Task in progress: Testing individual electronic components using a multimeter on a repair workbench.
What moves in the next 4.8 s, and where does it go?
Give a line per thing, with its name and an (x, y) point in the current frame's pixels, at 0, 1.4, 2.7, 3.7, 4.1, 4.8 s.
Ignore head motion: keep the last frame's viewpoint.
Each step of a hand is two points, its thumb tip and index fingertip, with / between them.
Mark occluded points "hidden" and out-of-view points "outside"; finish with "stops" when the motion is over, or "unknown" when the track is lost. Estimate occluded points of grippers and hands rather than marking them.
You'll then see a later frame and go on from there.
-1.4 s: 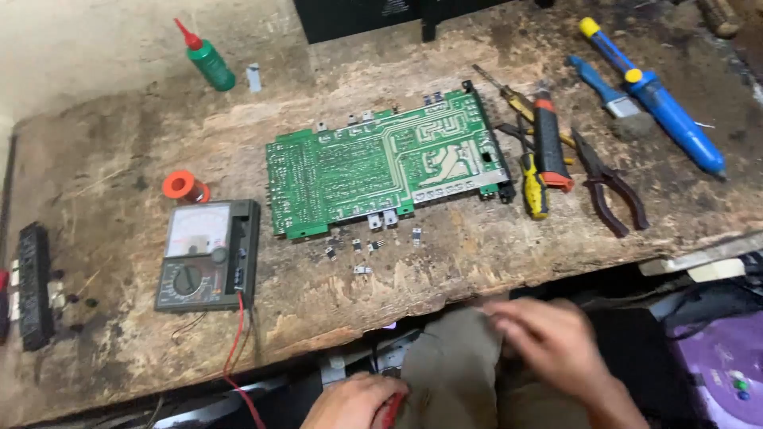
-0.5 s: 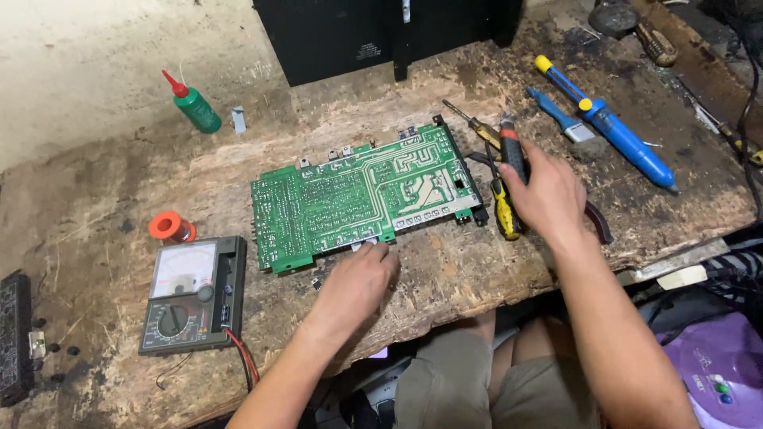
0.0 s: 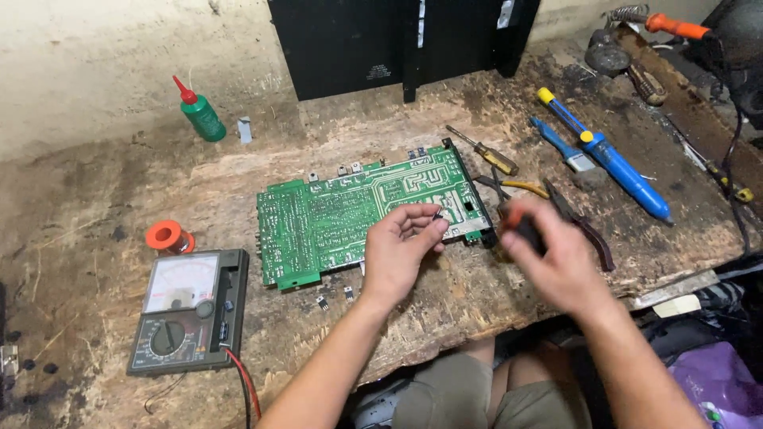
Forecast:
orange and black utility knife: (525, 229) (477, 219) (460, 238) (441, 236) (469, 216) (461, 227)
small three-legged transistor: (438, 216) (434, 230) (426, 226) hidden hidden (432, 227)
left hand: (444, 228)/(435, 211) (431, 237)/(425, 228) (427, 235)/(415, 220) (412, 224)/(390, 229) (409, 219)/(386, 224) (424, 233)/(405, 218)
right hand: (506, 238)/(507, 212) (468, 231)/(464, 208) (453, 247)/(446, 222) (436, 248)/(435, 231) (463, 231)/(462, 211) (453, 226)/(442, 219)

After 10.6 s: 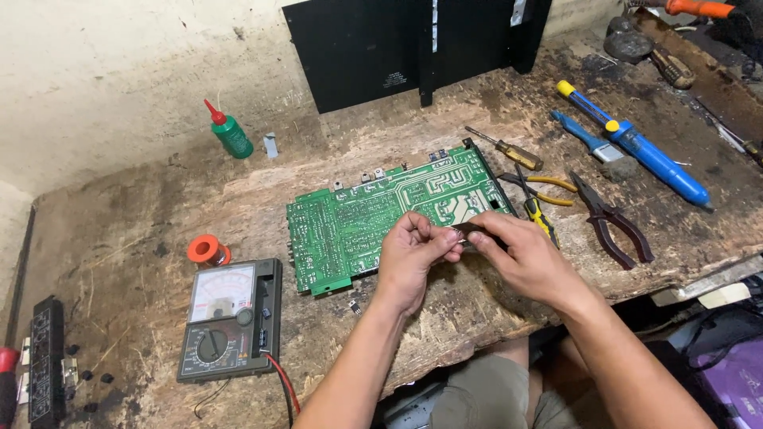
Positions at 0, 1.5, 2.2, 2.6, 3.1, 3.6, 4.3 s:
orange and black utility knife: (479, 231) (471, 228) (462, 226) (511, 203) (567, 176) stops
orange-handled soldering iron: (689, 7) (689, 7) (689, 7) (689, 7) (689, 7) outside outside
left hand: (451, 234)/(426, 230) (449, 231)/(423, 230) (450, 230)/(419, 237) (456, 237)/(426, 238) (473, 278)/(483, 280) (477, 273)/(464, 275) (518, 229)/(512, 218)
right hand: (472, 236)/(464, 230) (471, 234)/(468, 234) (463, 241)/(471, 242) (523, 192)/(533, 204) (657, 49)/(649, 56) outside outside

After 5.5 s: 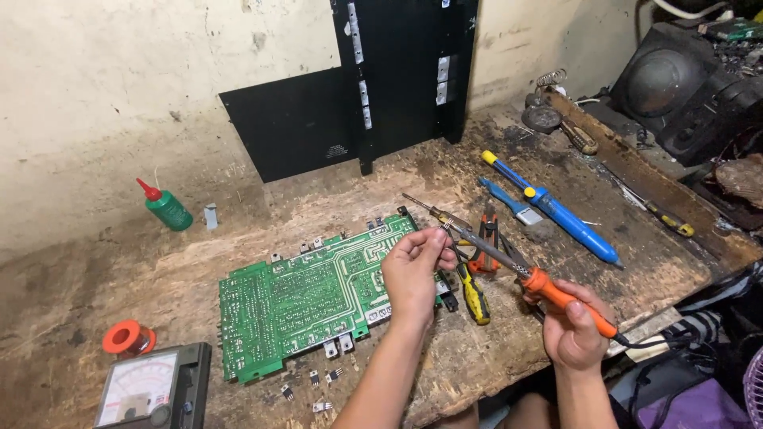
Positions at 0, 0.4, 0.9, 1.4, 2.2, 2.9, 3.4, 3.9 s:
small three-legged transistor: (444, 230) (445, 231) (445, 231) (446, 232) hidden hidden (406, 342) (406, 342)
orange-handled soldering iron: (544, 287) (544, 287) (545, 287) (547, 288) (619, 61) (577, 96) hidden hidden
left hand: (440, 238)/(444, 232) (441, 238)/(445, 233) (441, 239)/(445, 233) (442, 240)/(445, 233) (448, 239)/(444, 235) (450, 314)/(441, 319) outside outside
right hand: (573, 305)/(564, 287) (573, 307)/(568, 290) (571, 308)/(564, 289) (570, 309)/(559, 289) (638, 35)/(614, 65) (560, 265)/(550, 252) (634, 383)/(621, 373) (534, 348)/(527, 330)

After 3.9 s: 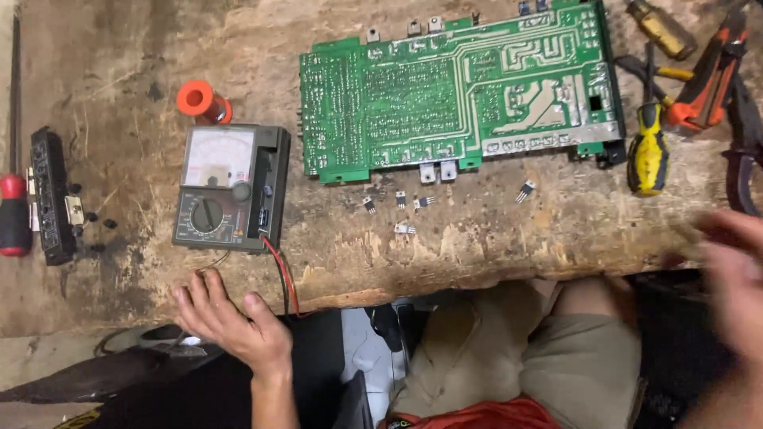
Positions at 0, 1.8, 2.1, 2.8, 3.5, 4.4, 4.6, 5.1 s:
red multimeter probe: hidden hidden (308, 376) (457, 175) (499, 207) stops
black multimeter probe: hidden hidden hidden (643, 253) (579, 221) stops

